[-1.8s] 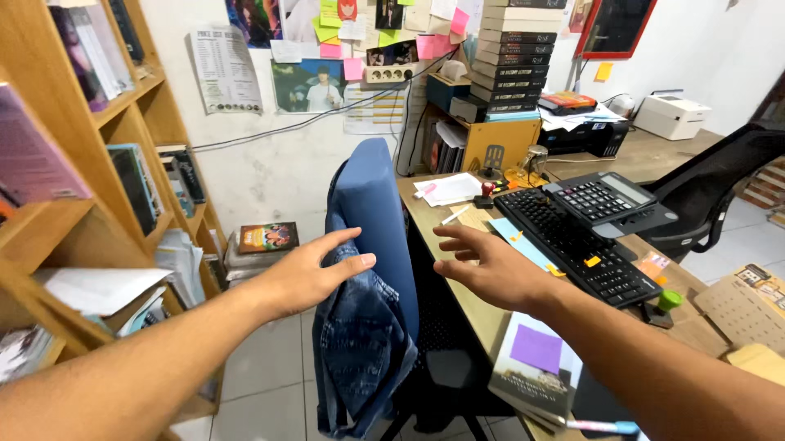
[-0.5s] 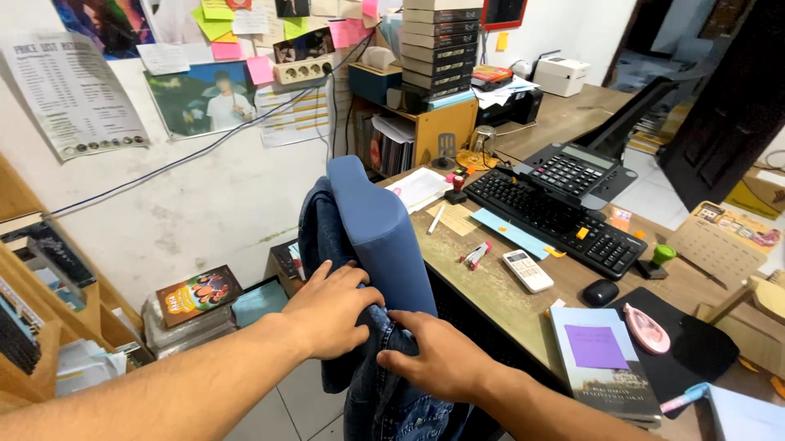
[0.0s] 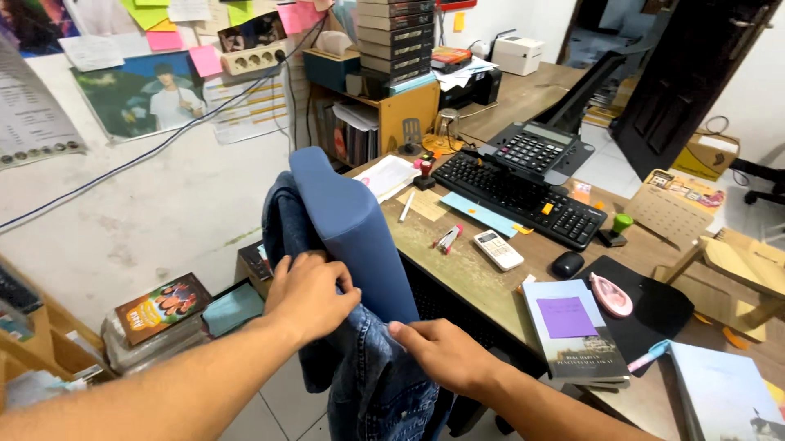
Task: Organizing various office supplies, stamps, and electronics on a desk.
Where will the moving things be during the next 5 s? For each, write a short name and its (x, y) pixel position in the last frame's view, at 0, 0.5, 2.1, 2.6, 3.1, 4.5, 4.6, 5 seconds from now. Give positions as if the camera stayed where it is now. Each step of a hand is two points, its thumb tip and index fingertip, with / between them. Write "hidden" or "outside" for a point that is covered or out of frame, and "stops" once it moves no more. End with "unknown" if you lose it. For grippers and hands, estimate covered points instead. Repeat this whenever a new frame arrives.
office chair with blue backrest and draped denim jacket: (368, 288) (373, 292) (297, 344) (266, 367) (243, 372) (207, 366) stops
left hand: (356, 297)/(343, 296) (349, 269)/(299, 260) (166, 367)/(166, 360) (67, 405)/(56, 377) (14, 429)/outside outside outside outside
right hand: (394, 328)/(402, 345) (475, 375)/(476, 355) (431, 432)/(425, 424) unknown

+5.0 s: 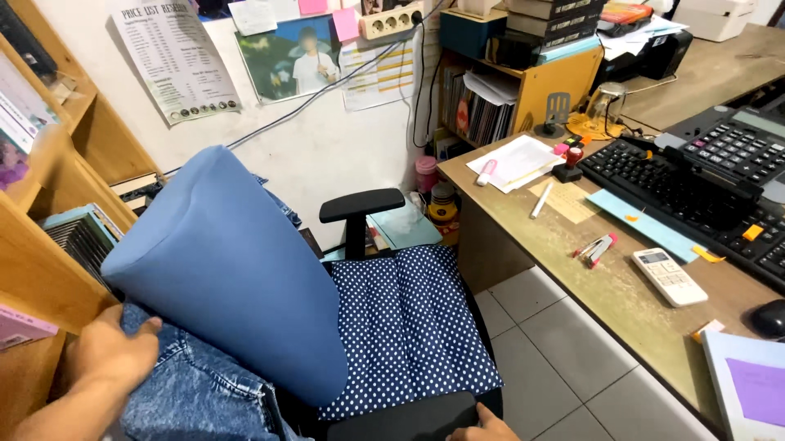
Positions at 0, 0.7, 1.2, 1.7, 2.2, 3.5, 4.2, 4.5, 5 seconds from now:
office chair with blue backrest and draped denim jacket: (316, 318) (295, 331) (280, 325) (282, 317) (273, 316) (279, 298) (418, 239) stops
left hand: (158, 320)/(139, 311) (121, 362)/(85, 343) (106, 348)/(54, 343) (124, 337)/(85, 339) (55, 317)/(33, 337) (205, 285)/(181, 263) (510, 255)/(506, 227) (586, 280)/(577, 255) (577, 313)/(565, 299)
right hand: (458, 433)/(452, 428) (446, 429)/(478, 404) (424, 402)/(444, 388) (428, 383)/(443, 365) (427, 373)/(441, 353) (433, 326)/(429, 291) (544, 270)/(536, 241) (682, 278)/(668, 258) (722, 308)/(710, 297)

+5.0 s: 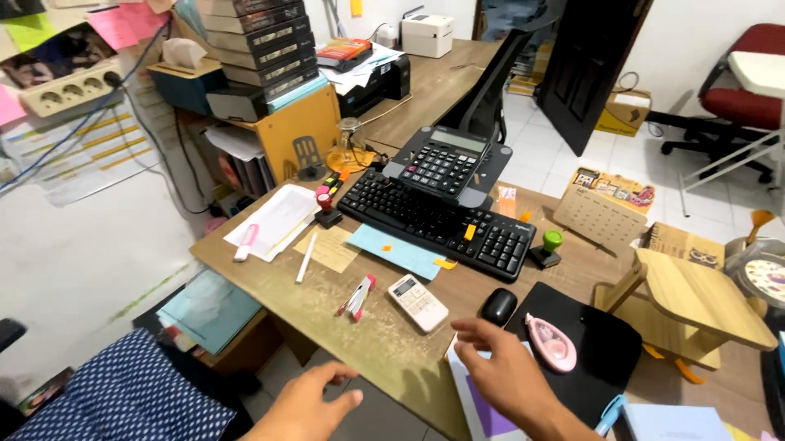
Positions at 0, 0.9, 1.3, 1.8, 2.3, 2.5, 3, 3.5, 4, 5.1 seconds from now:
small pink and silver stapler: (358, 296) (358, 296) (331, 249) (322, 229) (335, 211) (347, 213) (434, 193) (669, 175) outside outside
left hand: (357, 394)/(351, 373) (352, 321)/(339, 281) (346, 293)/(338, 285) (348, 246)/(349, 262) (357, 242)/(373, 243) (369, 246)/(383, 247) (447, 225)/(460, 217) (667, 194)/(671, 176) outside (784, 198)/outside
right hand: (461, 344)/(456, 326) (390, 275)/(396, 273) (379, 286)/(387, 284) (342, 269)/(346, 253) (345, 257)/(349, 262) (362, 259)/(363, 264) (449, 234)/(456, 234) (654, 201)/(667, 182) (783, 208)/outside (779, 208)/outside

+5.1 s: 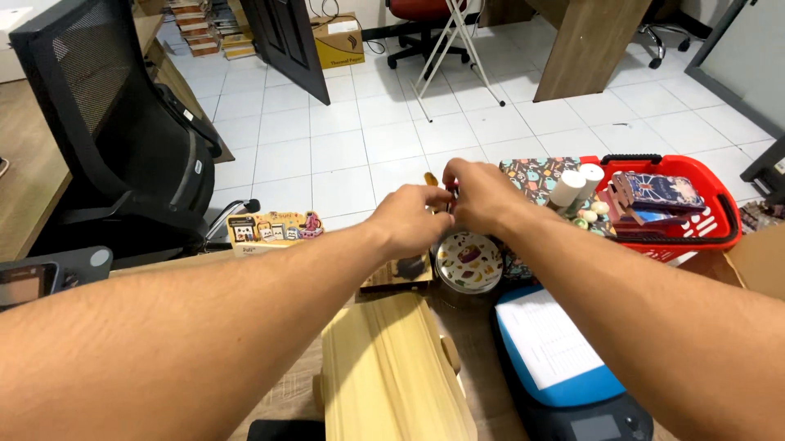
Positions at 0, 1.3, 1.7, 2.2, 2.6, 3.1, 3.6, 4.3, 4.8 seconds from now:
left hand: (449, 217)/(451, 196) (364, 299)/(359, 261) outside/(109, 433) outside outside outside outside outside outside
right hand: (454, 215)/(450, 182) (362, 287)/(362, 255) outside outside outside outside outside outside outside

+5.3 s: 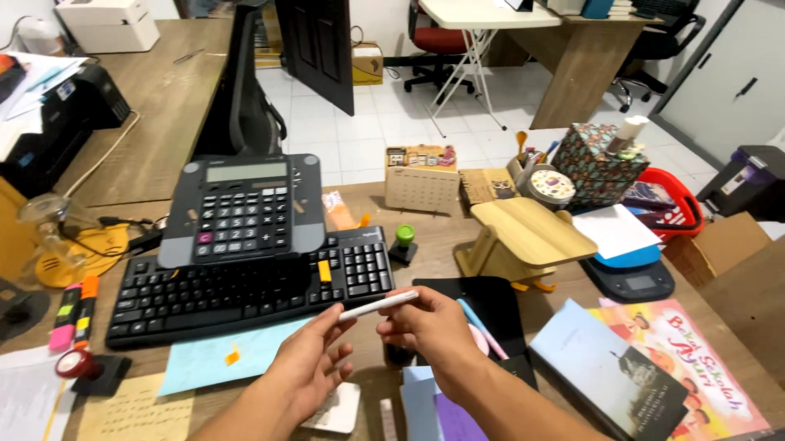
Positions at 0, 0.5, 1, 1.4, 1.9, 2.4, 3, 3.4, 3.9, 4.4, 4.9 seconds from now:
white pen: (378, 305) (435, 283) (447, 304) (458, 314) (463, 295) (444, 292) (489, 208) (548, 166) (569, 158) (561, 133) (542, 139)
blue and pink pen: (482, 328) (479, 316) (476, 304) (473, 313) (466, 289) (451, 293) (499, 212) (556, 162) (580, 149) (574, 122) (553, 135)
left hand: (337, 310)/(346, 317) (419, 258)/(424, 264) (457, 266)/(455, 275) (467, 278)/(466, 288) (478, 263)/(483, 277) (459, 256)/(460, 264) (525, 167)/(518, 182) (607, 141)/(599, 144) (630, 136)/(620, 138) (609, 109)/(596, 106) (578, 122)/(573, 118)
right hand: (395, 312)/(389, 303) (479, 299)/(467, 298) (503, 309)/(506, 313) (506, 325)/(507, 319) (487, 286)/(480, 286) (463, 293)/(452, 292) (528, 206)/(515, 210) (587, 167)/(576, 168) (611, 146)/(601, 145) (600, 113)/(596, 111) (573, 125)/(570, 124)

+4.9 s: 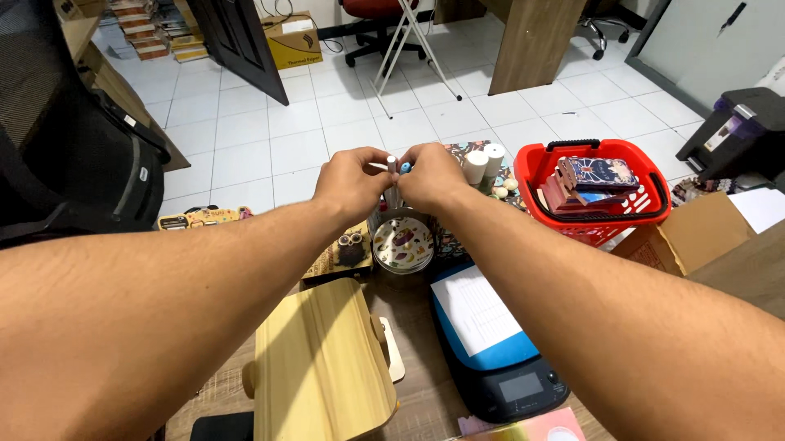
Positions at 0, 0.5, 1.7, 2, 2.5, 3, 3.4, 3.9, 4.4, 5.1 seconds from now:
blue and pink pen: (405, 170) hidden (412, 198) stops
left hand: (394, 175)/(392, 163) (395, 189)/(393, 179) (314, 249)/(319, 235) (252, 329)/(260, 309) outside outside outside outside outside outside
right hand: (392, 177)/(396, 170) (400, 186)/(402, 176) (375, 252)/(373, 238) (300, 322)/(304, 305) outside outside outside outside outside outside

